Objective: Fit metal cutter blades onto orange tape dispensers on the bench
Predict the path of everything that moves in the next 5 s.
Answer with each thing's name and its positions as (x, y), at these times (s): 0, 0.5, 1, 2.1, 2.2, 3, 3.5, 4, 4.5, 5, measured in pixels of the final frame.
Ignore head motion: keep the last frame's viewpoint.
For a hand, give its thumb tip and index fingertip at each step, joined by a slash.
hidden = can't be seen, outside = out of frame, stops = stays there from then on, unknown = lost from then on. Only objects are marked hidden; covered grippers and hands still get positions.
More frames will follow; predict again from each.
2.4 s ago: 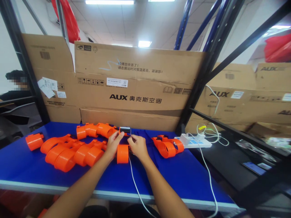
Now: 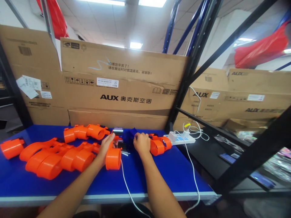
right hand: (136, 137)/(136, 137) (129, 132)/(127, 130) (121, 141)/(119, 132) (122, 140)/(118, 132) (121, 140)/(118, 133) (121, 141)/(118, 133) (120, 141)/(118, 133) (132, 131)/(131, 131) (133, 138)/(131, 135) (119, 141)/(117, 134)

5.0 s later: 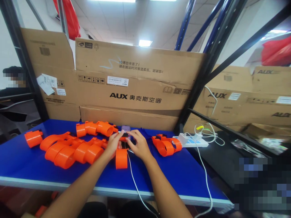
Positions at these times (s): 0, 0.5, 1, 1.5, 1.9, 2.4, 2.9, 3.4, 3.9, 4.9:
orange tape dispenser: (121, 155) (118, 150) (120, 154) (122, 159) (123, 157) (120, 155) (119, 151) (120, 153) (126, 142) (131, 134)
black plastic roller: (126, 135) (131, 142) hidden hidden hidden hidden hidden hidden hidden hidden
serrated metal cutter blade: hidden (116, 127) (123, 132) (128, 136) (128, 134) (128, 133) (129, 139) (131, 151) hidden hidden
left hand: (124, 131)/(123, 136) (113, 125)/(120, 132) (122, 130)/(124, 138) (127, 135)/(127, 139) (126, 135)/(126, 139) (122, 134)/(121, 137) (116, 130)/(116, 136) (117, 131)/(120, 133) (116, 128)/(122, 127) (113, 127)/(112, 124)
right hand: (128, 139)/(126, 132) (129, 142)/(129, 139) (130, 135)/(129, 134) (128, 136)/(128, 136) (129, 135)/(129, 136) (133, 134)/(133, 135) (134, 137)/(134, 139) (130, 142)/(128, 142) (133, 137)/(128, 132) (141, 128)/(134, 129)

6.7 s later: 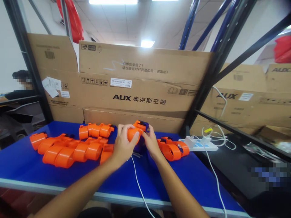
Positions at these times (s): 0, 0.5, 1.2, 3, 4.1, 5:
orange tape dispenser: (135, 133) (141, 140) (131, 150) (129, 153) (127, 159) (126, 161)
blue plastic guard: (145, 130) (141, 135) (135, 140) (134, 142) (151, 149) hidden
black plastic roller: (143, 124) (144, 126) (134, 129) (132, 130) (131, 134) (130, 137)
left hand: (136, 132)/(134, 127) (122, 138)/(122, 136) (132, 132)/(133, 133) unknown
right hand: (141, 129)/(145, 123) (144, 131)/(144, 125) (138, 136)/(135, 133) (137, 139)/(137, 146) (155, 157)/(154, 152) (135, 144)/(135, 133)

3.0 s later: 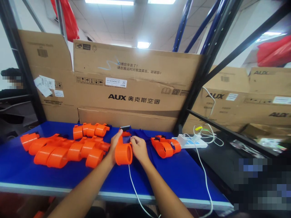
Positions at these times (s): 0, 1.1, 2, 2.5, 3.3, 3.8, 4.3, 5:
orange tape dispenser: (123, 151) (121, 156) (120, 159) (122, 161) (120, 157) (120, 159) stops
blue plastic guard: (129, 140) (144, 147) hidden hidden hidden hidden hidden hidden
black plastic roller: (126, 128) (125, 133) (125, 136) (124, 138) hidden hidden hidden (124, 138)
right hand: (131, 137)/(131, 144) (148, 155)/(148, 150) (129, 142)/(129, 132) (130, 143)/(128, 133) stops

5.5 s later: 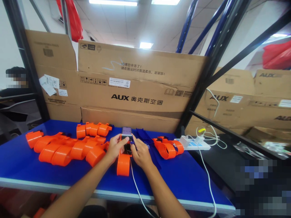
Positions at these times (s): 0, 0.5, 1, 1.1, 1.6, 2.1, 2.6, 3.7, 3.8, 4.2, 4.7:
orange tape dispenser: (123, 161) (122, 160) (122, 160) (123, 160) (124, 161) (119, 156) (122, 159) (120, 158) (119, 156) (119, 157) (123, 151)
black plastic roller: (127, 138) (125, 137) (126, 137) (126, 138) (128, 139) (135, 145) (133, 148) hidden hidden hidden hidden
serrated metal cutter blade: hidden hidden hidden hidden hidden (119, 131) (124, 134) (141, 134) (143, 137) (132, 153) hidden
left hand: (128, 137)/(127, 139) (127, 136)/(124, 139) (127, 136)/(123, 140) (128, 137)/(124, 140) (129, 139)/(127, 140) (118, 131)/(120, 136) (125, 135)/(123, 138) (123, 134)/(122, 137) (120, 132)/(119, 137) (122, 133)/(120, 138) (116, 130)/(118, 130)
right hand: (133, 143)/(130, 133) (143, 136)/(140, 137) (145, 139)/(143, 138) (143, 138)/(141, 137) (132, 143)/(130, 136) (135, 145)/(135, 142) (133, 151)/(133, 145) (144, 136)/(143, 137) (145, 138)/(144, 139) (135, 154)/(133, 152) (127, 160)/(125, 141)

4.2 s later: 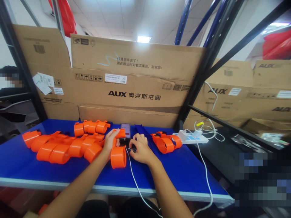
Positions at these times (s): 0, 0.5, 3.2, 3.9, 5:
orange tape dispenser: (118, 153) (121, 147) (96, 152) stops
orange tape dispenser: (102, 127) (102, 127) (102, 117) (144, 148) (123, 155)
left hand: (120, 129)/(118, 134) (114, 126)/(116, 127) (104, 111)/(104, 111) (136, 141)/(134, 133) (125, 138)/(127, 135)
right hand: (133, 150)/(132, 148) (124, 155)/(122, 138) unknown

